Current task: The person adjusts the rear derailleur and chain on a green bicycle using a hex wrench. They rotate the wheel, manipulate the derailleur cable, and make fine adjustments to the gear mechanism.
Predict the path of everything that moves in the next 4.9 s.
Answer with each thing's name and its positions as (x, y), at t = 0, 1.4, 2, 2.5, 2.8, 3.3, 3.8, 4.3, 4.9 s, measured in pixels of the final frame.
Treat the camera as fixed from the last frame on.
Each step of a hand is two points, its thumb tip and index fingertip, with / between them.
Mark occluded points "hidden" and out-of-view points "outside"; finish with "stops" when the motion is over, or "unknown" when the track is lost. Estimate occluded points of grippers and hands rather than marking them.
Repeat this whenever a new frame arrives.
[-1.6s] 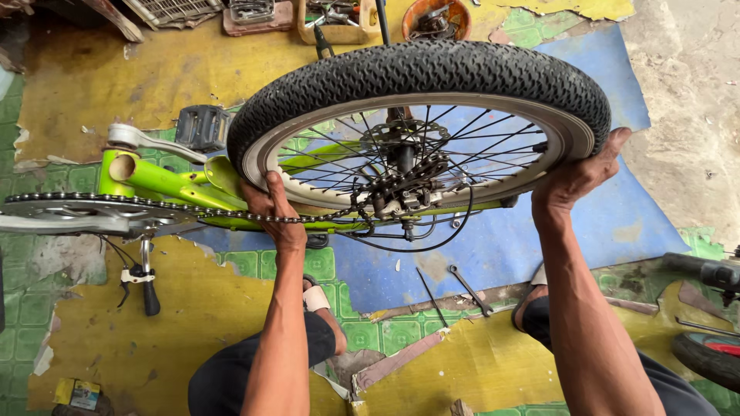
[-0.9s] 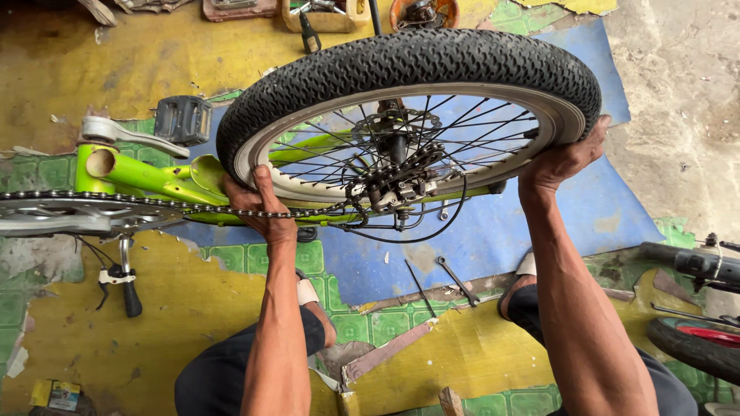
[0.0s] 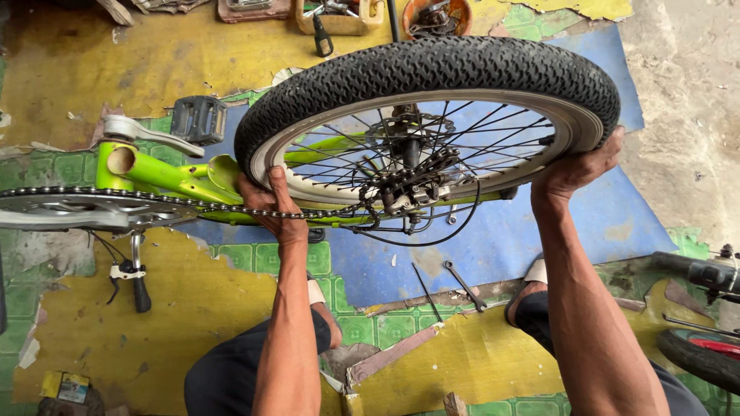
green bicycle: (314, 162) (306, 167) (287, 184) (264, 208) (267, 182) (289, 190) (310, 165) (305, 177) (298, 179)
long black hex wrench: (427, 292) (427, 292) (427, 292) (427, 292) (424, 285) (424, 286) (505, 269) (468, 220) (444, 213)
left hand: (275, 169)/(256, 158) (248, 178)/(237, 166) (197, 193)/(192, 173) (199, 199)/(194, 187) (209, 193)/(203, 181) (224, 199)/(230, 187) (282, 166)/(252, 159) (290, 160)/(266, 155) (291, 161)/(265, 156)
right hand: (622, 133)/(605, 116) (576, 187)/(548, 182) (489, 218)/(488, 224) (473, 207)/(482, 191) (435, 276)/(444, 261) (432, 281)/(434, 278) (531, 293)/(526, 287) (505, 245)/(488, 234) (449, 231)/(465, 233)

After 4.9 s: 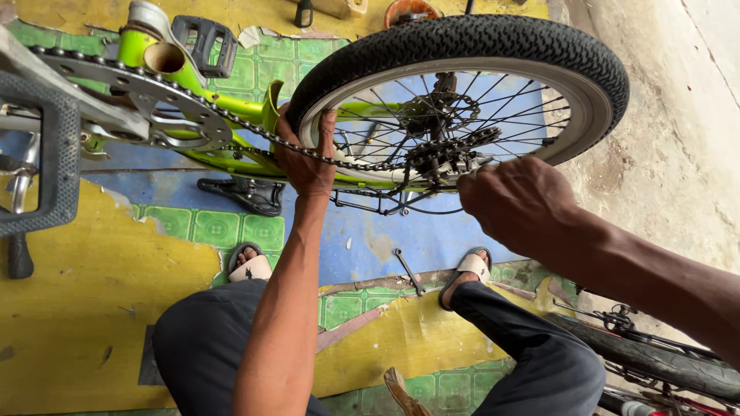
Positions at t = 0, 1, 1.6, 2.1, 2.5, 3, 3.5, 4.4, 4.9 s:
long black hex wrench: (457, 188) (476, 196) (464, 194) (463, 193) (458, 192) (456, 196) (456, 191) (460, 196) (458, 210)
left hand: (332, 112)/(294, 102) (322, 111)/(286, 103) (320, 114)/(278, 98) (320, 114)/(281, 96) (316, 114)/(279, 98) (316, 114)/(277, 99) (318, 114)/(278, 99) (321, 115)/(282, 104) (324, 116)/(284, 104)
right hand: (481, 198)/(496, 201) (517, 203)/(516, 201) (512, 196)/(515, 199) (511, 197)/(519, 200) (509, 194)/(507, 193) (504, 201)/(500, 198) (506, 191)/(503, 188) (500, 195)/(498, 190) (492, 220)/(490, 213)

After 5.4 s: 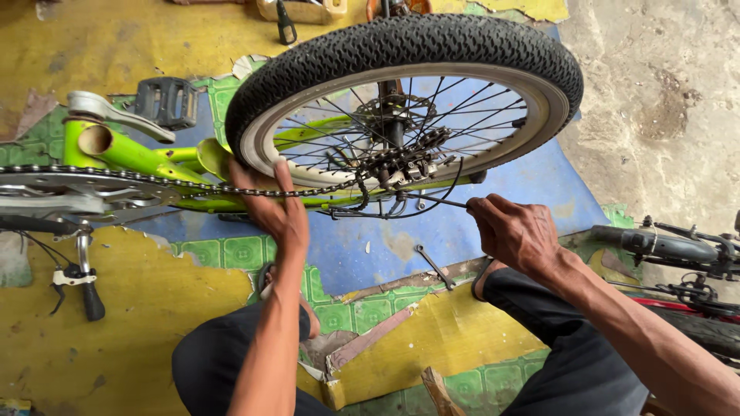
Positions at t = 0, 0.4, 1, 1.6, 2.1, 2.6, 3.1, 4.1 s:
long black hex wrench: (449, 202) (448, 199) (449, 189) (385, 240) (366, 223) (362, 215) (356, 207) (377, 238)
left hand: (283, 167)/(235, 158) (370, 395)/(338, 343) outside/(354, 401) (384, 267)/(388, 266) (356, 239)/(352, 242) (350, 231)/(344, 235) (335, 219)/(337, 217) (390, 258)/(397, 266)
right hand: (476, 212)/(471, 206) (477, 206)/(470, 203) (493, 185)/(482, 179) (387, 273)/(376, 268) (514, 394)/(504, 357) outside (559, 400)/(518, 370) (421, 291)/(422, 272)

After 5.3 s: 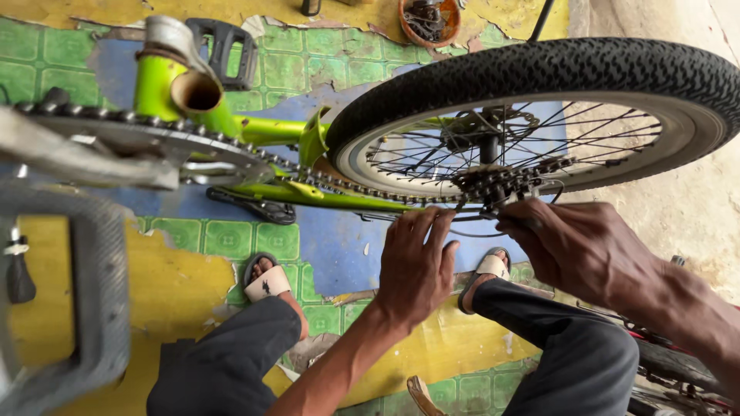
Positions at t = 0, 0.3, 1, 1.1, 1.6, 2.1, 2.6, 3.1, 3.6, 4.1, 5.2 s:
long black hex wrench: (462, 218) (461, 226) (628, 338) (623, 341) (498, 212) (464, 230) (438, 244) (453, 241) (449, 238) (434, 226) (432, 222)
left hand: (455, 247)/(450, 213) (436, 255)/(442, 219) (401, 233)/(427, 193) (406, 233)/(428, 195) (439, 235)/(445, 209) (450, 244)/(445, 208) (400, 269)/(412, 219) (451, 263)/(429, 254) (427, 254)/(431, 241) (399, 237)/(402, 227) (398, 233)/(396, 226)
right hand: (515, 235)/(511, 218) (505, 234)/(495, 217) (630, 347)/(647, 344) (615, 349)/(631, 346) (506, 220)/(516, 207) (458, 228)/(424, 206) (430, 273)/(423, 256) (423, 272)/(422, 259) (484, 253)/(485, 237) (460, 223)/(459, 215) (467, 226)/(465, 211)

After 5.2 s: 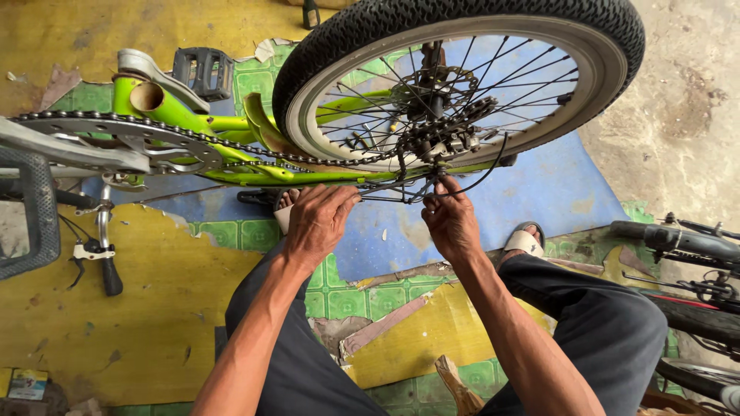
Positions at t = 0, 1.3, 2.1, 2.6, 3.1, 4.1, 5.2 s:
long black hex wrench: (387, 186) (393, 195) (399, 202) stops
left hand: (356, 199)/(355, 193) (366, 210)/(364, 210) (376, 225)/(372, 225) stops
right hand: (438, 190)/(438, 176) (436, 199)/(435, 176) (434, 186)/(452, 170) (439, 178)/(454, 168) (469, 153)/(465, 102) (433, 146)/(415, 129) (490, 186)/(484, 156)

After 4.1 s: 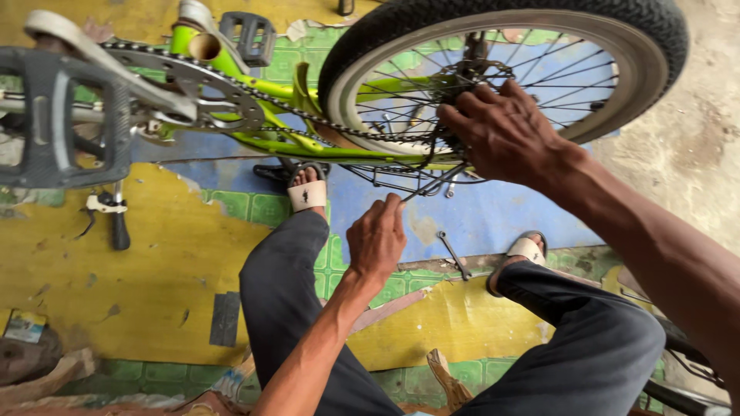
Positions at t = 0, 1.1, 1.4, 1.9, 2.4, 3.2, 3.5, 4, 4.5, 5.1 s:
long black hex wrench: (422, 191) (422, 189) (422, 189) (421, 186) (418, 184) (416, 182) (413, 174) (398, 177) (380, 206) (415, 191)
left hand: (400, 206)/(397, 205) (401, 205)/(395, 205) (400, 203)/(394, 204) (397, 201)/(393, 199) (395, 195)/(391, 194) (393, 191)/(389, 192) (390, 181)/(385, 181) (371, 183)/(366, 183) (352, 220)/(349, 223) (388, 213)/(389, 220)
right hand: (465, 134)/(450, 115) (515, 179)/(514, 148) (510, 177)/(509, 144) (509, 172)/(512, 138) (506, 165)/(512, 139) (503, 173)/(515, 141) (498, 173)/(509, 137) (486, 148)/(487, 127) (463, 128)/(463, 115) (470, 161)/(480, 113)

